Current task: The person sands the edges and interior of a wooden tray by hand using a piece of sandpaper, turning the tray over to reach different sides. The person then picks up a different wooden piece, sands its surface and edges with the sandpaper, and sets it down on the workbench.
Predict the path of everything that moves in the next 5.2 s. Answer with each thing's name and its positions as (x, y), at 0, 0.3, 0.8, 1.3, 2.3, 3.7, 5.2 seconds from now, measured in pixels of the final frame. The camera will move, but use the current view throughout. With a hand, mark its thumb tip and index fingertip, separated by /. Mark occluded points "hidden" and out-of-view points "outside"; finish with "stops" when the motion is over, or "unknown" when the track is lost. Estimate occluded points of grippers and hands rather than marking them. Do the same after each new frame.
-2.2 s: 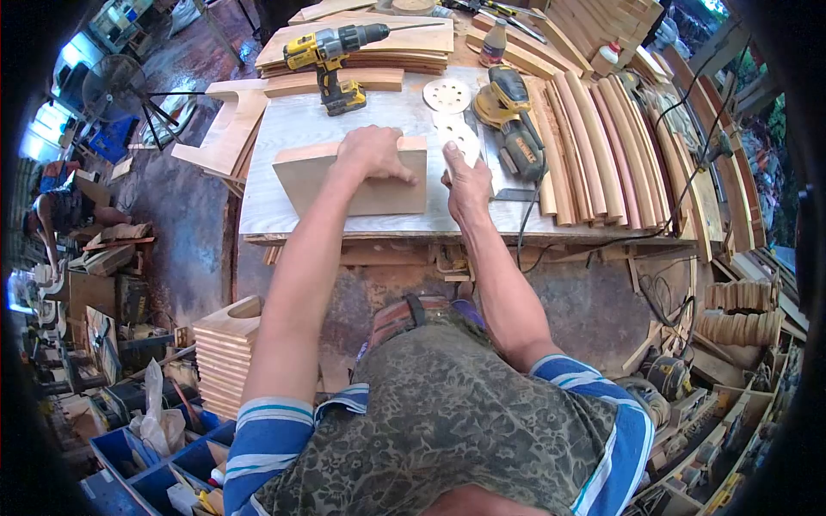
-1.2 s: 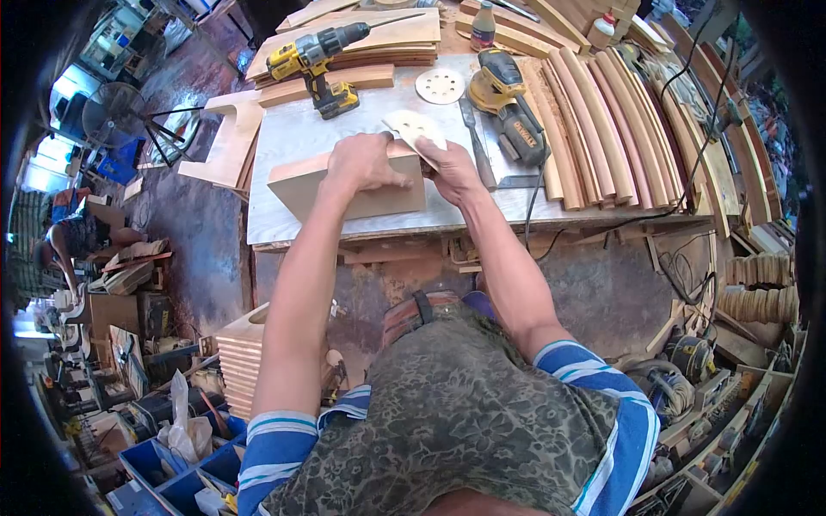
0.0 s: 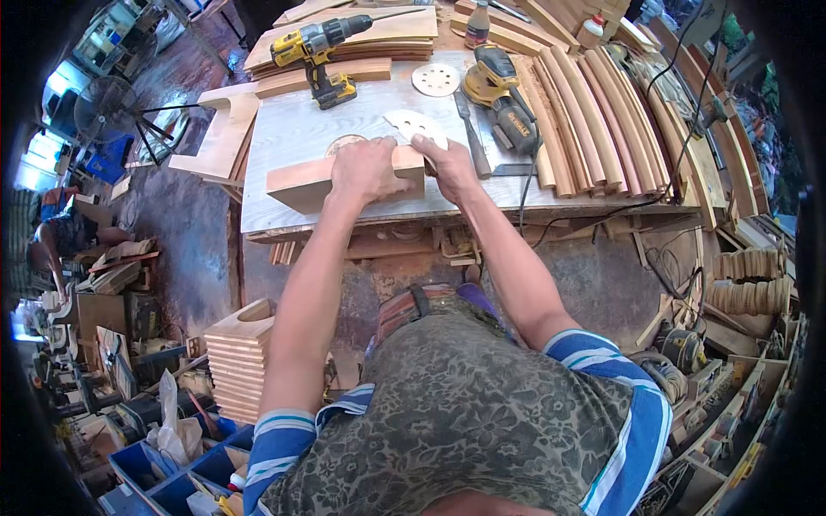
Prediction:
wooden tray: (343, 181) (344, 179) (353, 175) (347, 202) (345, 198) (349, 202) (356, 173)
folded white sandpaper disc: (416, 129) (414, 129) (421, 144) (419, 174) (424, 165) (424, 174) (414, 135)
left hand: (408, 186)/(385, 158) (406, 185)/(384, 156) (411, 186)/(387, 158) (402, 204)/(392, 185) (401, 197)/(390, 180) (393, 200)/(391, 187) (409, 185)/(388, 156)
right hand: (412, 142)/(415, 143) (420, 141)/(414, 143) (421, 150)/(415, 150) (423, 159)/(427, 174) (424, 163)/(427, 175) (427, 173)/(429, 181) (417, 144)/(412, 149)

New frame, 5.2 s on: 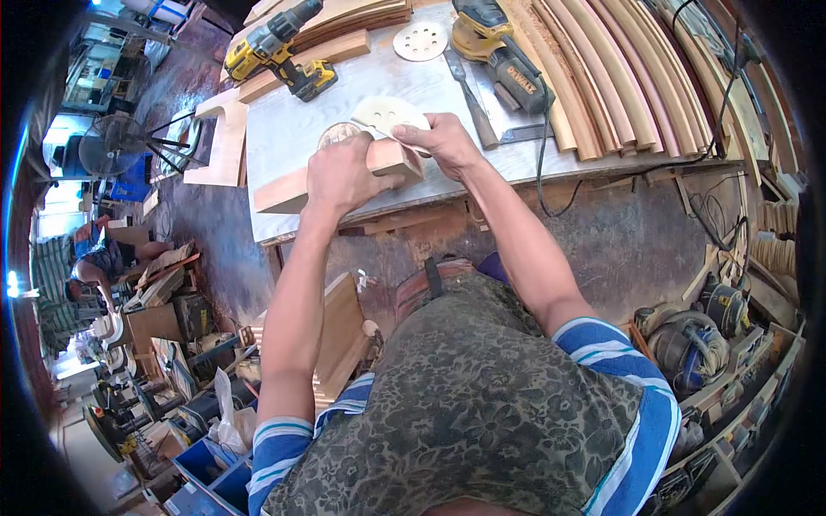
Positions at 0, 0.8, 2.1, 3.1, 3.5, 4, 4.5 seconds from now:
wooden tray: (336, 178) (331, 180) (339, 178) (332, 249) (318, 241) (364, 213) (307, 191)
folded white sandpaper disc: (391, 121) (395, 136) (396, 126) (437, 189) (448, 166) (446, 137) (363, 105)
left hand: (396, 179)/(368, 150) (397, 178)/(365, 150) (396, 178)/(365, 151) (398, 258)/(376, 264) (298, 263)/(303, 267) (291, 241)/(327, 246) (209, 214)/(230, 186)
right hand: (393, 133)/(395, 136) (389, 144)/(395, 141) (394, 136)/(398, 136) (437, 198)/(438, 192) (450, 176)/(444, 181) (465, 157)/(445, 122) (366, 126)/(357, 131)

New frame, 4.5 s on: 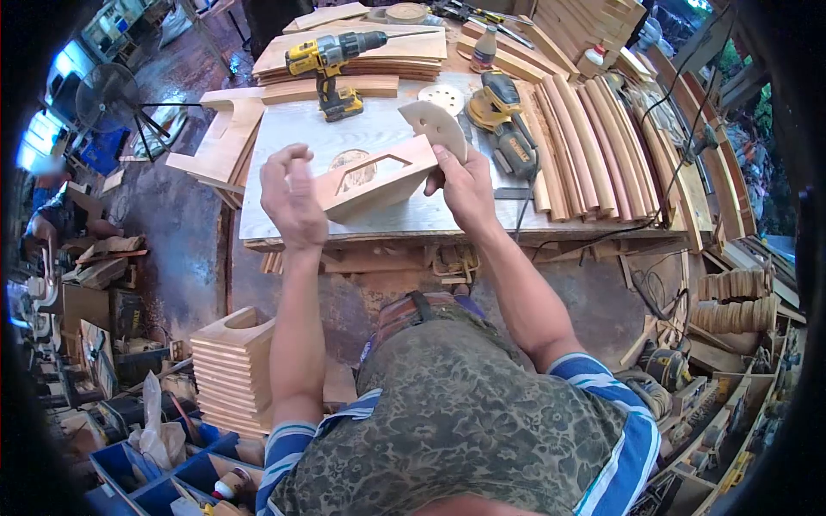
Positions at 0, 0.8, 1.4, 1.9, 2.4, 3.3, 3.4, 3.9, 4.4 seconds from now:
wooden tray: (374, 178) (377, 159) (377, 163) (380, 164) (382, 163) (378, 169) (376, 164) (380, 163) (384, 163)
folded white sandpaper disc: (436, 129) (396, 95) (397, 104) (400, 109) (410, 112) (399, 109) (405, 109) (404, 111) (398, 95)
left hand: (282, 161)/(298, 149) (402, 160)/(375, 121) (408, 167)/(378, 126) (409, 164)/(377, 128) (410, 163)/(379, 134) (409, 166)/(380, 137) (407, 162)/(376, 128) (410, 164)/(376, 128) (410, 170)/(376, 136)
right hand: (436, 145)/(421, 148) (408, 102)/(401, 121) (409, 113)/(395, 121) (409, 116)/(391, 126) (417, 130)/(400, 130) (411, 128)/(395, 124) (411, 125)/(396, 123) (414, 122)/(396, 131) (407, 110)/(391, 117)

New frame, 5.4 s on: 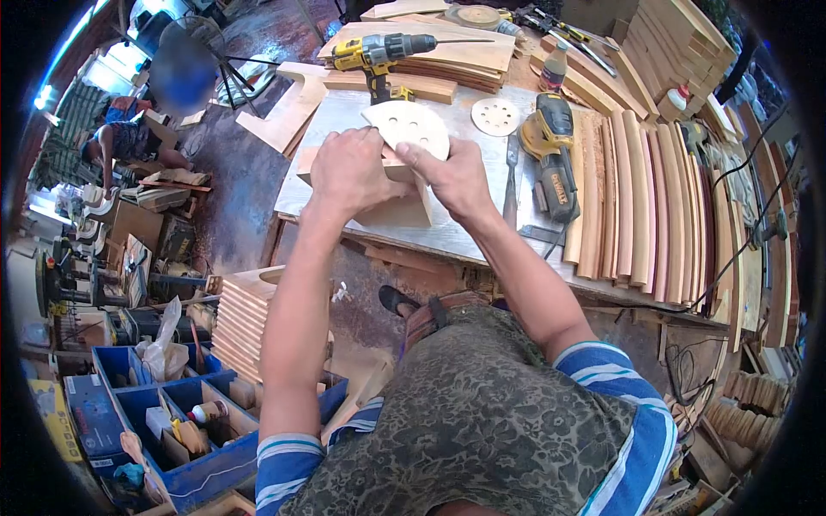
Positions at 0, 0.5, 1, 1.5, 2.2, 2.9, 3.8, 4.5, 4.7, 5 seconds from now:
folded white sandpaper disc: (409, 128) (413, 131) (412, 133) (410, 148) (409, 156) (403, 138) (413, 134) stops
left hand: (405, 185)/(382, 148) (411, 186)/(378, 152) (411, 204)/(378, 170) (409, 209)/(377, 172) (411, 203)/(378, 171) (409, 191)/(380, 151) (407, 187)/(381, 146) (412, 189)/(379, 152) stops
right hand: (403, 145)/(400, 141) (402, 148)/(401, 149) (414, 134)/(407, 138) (408, 148)/(407, 155) (425, 177)/(400, 148) (426, 157)/(396, 137) (437, 154)/(397, 126) (419, 168)/(398, 128) stops

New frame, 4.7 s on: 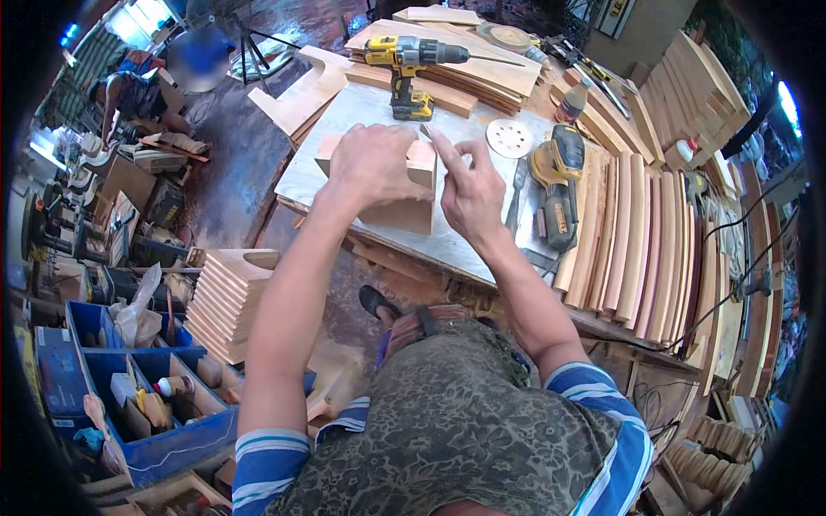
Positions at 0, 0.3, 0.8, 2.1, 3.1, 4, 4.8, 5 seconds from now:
wooden tray: (382, 181) (384, 181) (387, 180) (388, 201) (389, 243) (390, 233) (388, 222) (391, 219)
folded white sandpaper disc: (435, 141) (438, 138) (455, 118) (467, 174) (430, 248) (446, 228) (454, 209) (454, 209)
left hand: (428, 194)/(400, 156) (425, 195)/(399, 152) (429, 197)/(397, 156) (434, 217)/(396, 195) (407, 234)/(393, 259) (409, 191)/(404, 193) (408, 181)/(410, 177) (410, 181)/(410, 178)
right hand: (437, 174)/(433, 133) (437, 174)/(428, 141) (461, 151)/(441, 122) (475, 200)/(465, 173) (444, 277)/(424, 254) (452, 248)/(433, 226) (464, 231)/(442, 202) (466, 236)/(447, 204)

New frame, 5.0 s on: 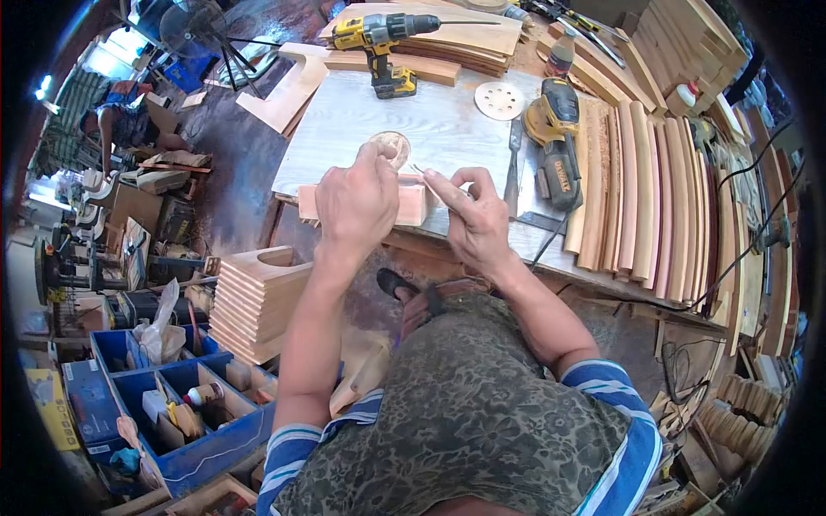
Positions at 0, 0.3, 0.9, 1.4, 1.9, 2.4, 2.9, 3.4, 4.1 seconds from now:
wooden tray: (372, 200) (378, 208) (378, 215) (386, 205) (390, 199) (407, 218) (402, 226) (405, 224) (419, 221)
folded white sandpaper disc: (436, 179) (435, 191) (440, 192) (416, 186) (433, 180) (468, 168) (458, 171) (452, 175) (471, 170)
left hand: (384, 158)/(386, 155) (382, 176)/(385, 173) (373, 198)/(378, 188) (374, 191)/(383, 181) (377, 174)/(382, 165) (351, 201)/(357, 196) (346, 218)/(358, 226) (342, 216)/(356, 227) (359, 214)/(369, 225)
right hand: (455, 206)/(426, 176) (452, 216)/(424, 189) (452, 220)/(429, 190) (431, 230)/(414, 207) (440, 213)/(425, 184) (474, 193)/(464, 165) (475, 193)/(459, 168) (469, 205)/(450, 183) (490, 193)/(472, 163)

